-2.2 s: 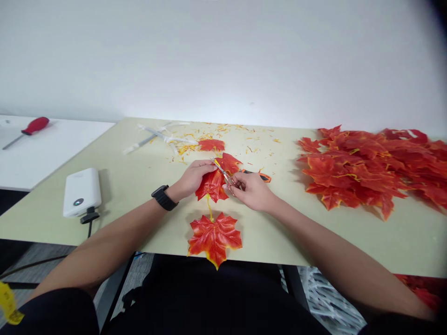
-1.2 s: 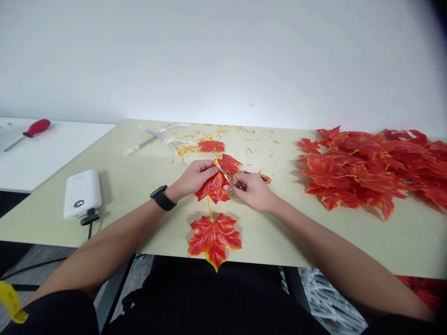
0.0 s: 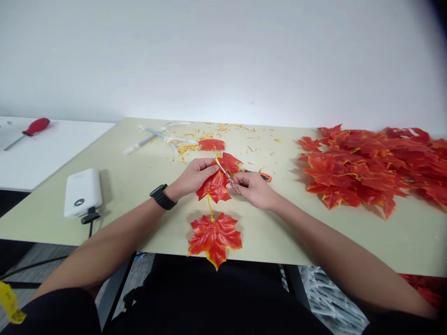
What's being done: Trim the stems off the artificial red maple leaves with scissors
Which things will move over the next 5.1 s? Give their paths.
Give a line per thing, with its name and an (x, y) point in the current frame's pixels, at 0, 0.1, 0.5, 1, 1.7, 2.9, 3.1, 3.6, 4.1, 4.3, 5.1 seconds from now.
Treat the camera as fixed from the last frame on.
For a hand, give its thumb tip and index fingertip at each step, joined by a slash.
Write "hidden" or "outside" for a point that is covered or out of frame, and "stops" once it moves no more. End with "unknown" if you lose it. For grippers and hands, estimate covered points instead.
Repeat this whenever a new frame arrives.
red maple sprig with two leaves: (213, 189) (213, 189) (213, 189) (213, 189) (213, 189) (213, 179) (213, 180) (212, 181) (212, 184) (212, 182) (209, 180)
left hand: (221, 168)/(217, 176) (221, 168)/(217, 176) (222, 169)/(217, 177) (222, 168)/(217, 177) (222, 169)/(217, 177) (213, 160)/(208, 167) (215, 161)/(209, 167) (217, 163)/(209, 170) (219, 166)/(214, 170) (218, 166)/(214, 168) (218, 163)/(215, 165)

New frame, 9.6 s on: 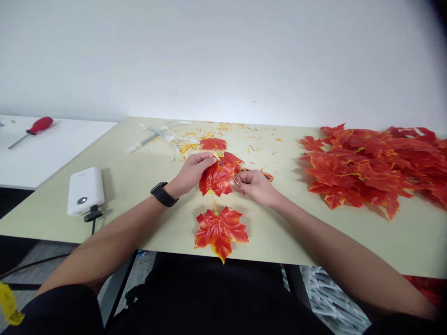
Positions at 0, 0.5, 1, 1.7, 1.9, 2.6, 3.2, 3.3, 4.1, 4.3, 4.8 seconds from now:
red maple sprig with two leaves: (217, 181) (216, 182) (216, 182) (216, 183) (217, 181) (221, 181) (223, 171) (221, 171) (215, 178) (212, 180) (210, 184)
small metal scissors: (230, 175) (229, 174) (229, 173) (230, 174) (235, 167) (242, 157) (249, 151) (249, 152) (237, 160) (239, 161) (235, 169)
left hand: (219, 159)/(213, 169) (220, 159)/(211, 169) (219, 159)/(213, 169) (220, 160)/(215, 170) (221, 158)/(213, 170) (227, 163)/(221, 166) (220, 157)/(221, 159) (219, 156)/(220, 157) (223, 160)/(220, 164) (223, 160)/(220, 166) (224, 166)/(221, 170)
right hand: (227, 185)/(242, 192) (228, 185)/(243, 190) (227, 185)/(243, 192) (229, 184)/(245, 191) (233, 176)/(245, 187) (234, 171)/(244, 180) (240, 163)/(246, 177) (239, 163)/(245, 177) (232, 170)/(242, 183) (235, 169)/(250, 179) (237, 181)/(256, 181)

